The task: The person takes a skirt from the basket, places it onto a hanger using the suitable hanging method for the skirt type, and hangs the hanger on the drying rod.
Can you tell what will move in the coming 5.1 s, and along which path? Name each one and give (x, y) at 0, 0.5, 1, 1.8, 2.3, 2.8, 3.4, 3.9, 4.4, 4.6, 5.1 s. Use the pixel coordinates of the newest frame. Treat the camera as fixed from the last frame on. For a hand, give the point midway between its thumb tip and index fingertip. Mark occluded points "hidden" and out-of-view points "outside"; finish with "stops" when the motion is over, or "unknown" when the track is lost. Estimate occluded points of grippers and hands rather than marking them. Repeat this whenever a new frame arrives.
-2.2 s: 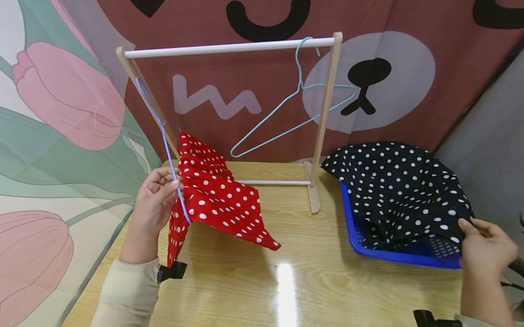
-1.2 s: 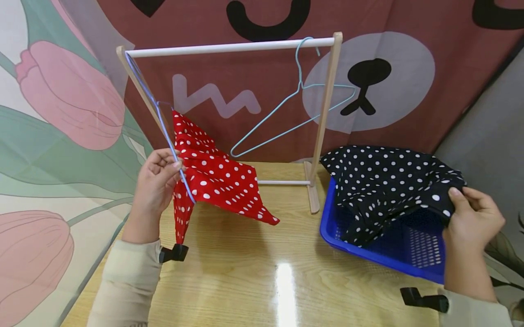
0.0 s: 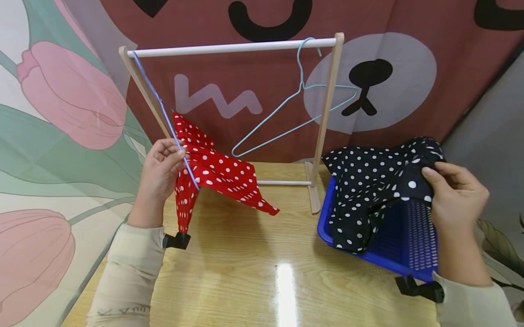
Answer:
red polka-dot skirt: (210, 172) (209, 167) (208, 161) (206, 154) (211, 160) (212, 164) (213, 163) (211, 158) stops
purple wire hanger: (169, 124) (169, 119) (165, 112) (164, 106) (172, 114) (178, 119) (179, 119) (185, 116) stops
black polka-dot skirt: (377, 185) (377, 195) (377, 199) (375, 201) (374, 203) (371, 202) (367, 204) (362, 207) stops
blue plastic basket: (394, 230) (395, 231) (395, 216) stops
left hand: (182, 146) (180, 140) (178, 134) (177, 126) (185, 135) (189, 139) (184, 144) (193, 163) (219, 188) (230, 199) (256, 221)
right hand: (433, 165) (404, 183) (377, 205) (346, 218) (337, 222) (331, 229) (345, 236) (383, 238) (387, 241) (389, 238) (386, 229)

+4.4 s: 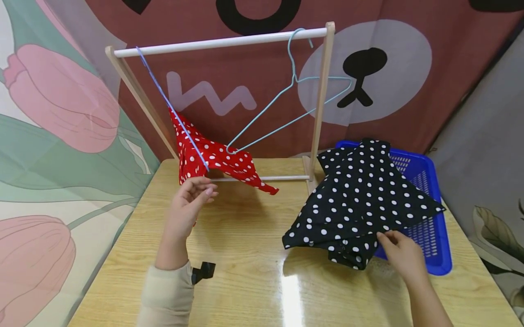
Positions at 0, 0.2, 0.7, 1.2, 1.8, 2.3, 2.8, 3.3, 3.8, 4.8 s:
black polka-dot skirt: (359, 202) (359, 202) (358, 201) (358, 201) (359, 201) (359, 198) (343, 199) (331, 199) (320, 198) (306, 215)
left hand: (212, 187) (224, 197) (251, 219) (274, 232) (288, 229) (292, 230) (279, 222) (266, 220) (248, 222) (231, 227)
right hand: (385, 235) (387, 232) (383, 223) (380, 220) (379, 217) unknown

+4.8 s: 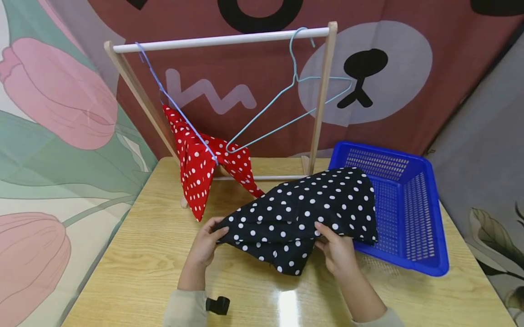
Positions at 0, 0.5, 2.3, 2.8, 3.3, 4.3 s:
black polka-dot skirt: (305, 215) (305, 215) (295, 215) (281, 215) (273, 219) (267, 228)
left hand: (229, 226) (229, 226) (219, 225) (209, 218) (209, 210) (214, 207)
right hand: (323, 221) (366, 215) unknown

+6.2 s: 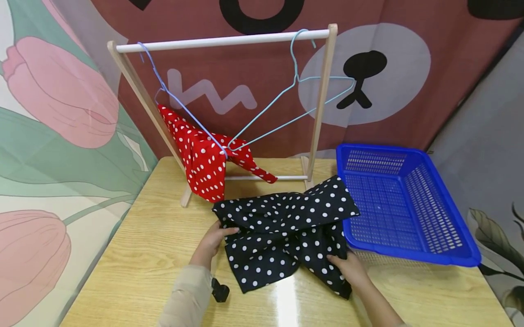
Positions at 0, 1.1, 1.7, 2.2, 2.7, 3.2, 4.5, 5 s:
black polka-dot skirt: (285, 235) (283, 238) (284, 238) (282, 240) (279, 240) (285, 244) (276, 247) (278, 252)
left hand: (235, 222) (227, 213) (229, 209) (225, 208) (222, 208) (223, 207) (209, 197) (212, 203)
right hand: (335, 255) (339, 243) (333, 225) (343, 217) (339, 197) (340, 193) (330, 197) (336, 206)

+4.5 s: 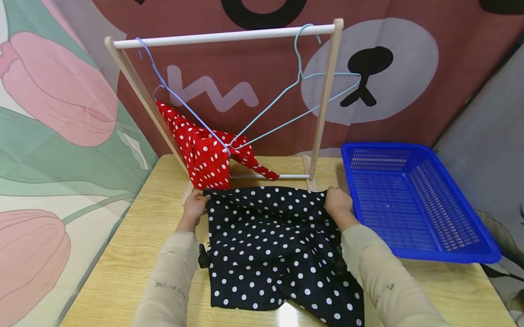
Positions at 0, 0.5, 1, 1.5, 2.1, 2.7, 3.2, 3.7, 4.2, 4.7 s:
left hand: (210, 197) (214, 201) (216, 208) (216, 233) (214, 258) (213, 291) (212, 294) (202, 274) (203, 264) (210, 254)
right hand: (334, 197) (339, 206) (338, 211) (338, 230) (354, 258) (362, 283) (361, 281) (362, 275) (361, 271) (362, 258)

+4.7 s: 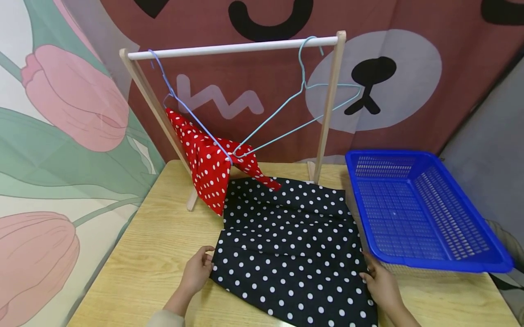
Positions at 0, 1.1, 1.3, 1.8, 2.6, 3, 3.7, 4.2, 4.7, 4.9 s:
left hand: (214, 258) (217, 258) (218, 255) (226, 234) (237, 196) (246, 173) (259, 147) (262, 143) (267, 149) (274, 155)
right hand: (366, 264) (363, 263) (360, 268) (329, 274) (297, 283) (287, 286) (277, 287) (277, 287) (278, 281) (280, 277)

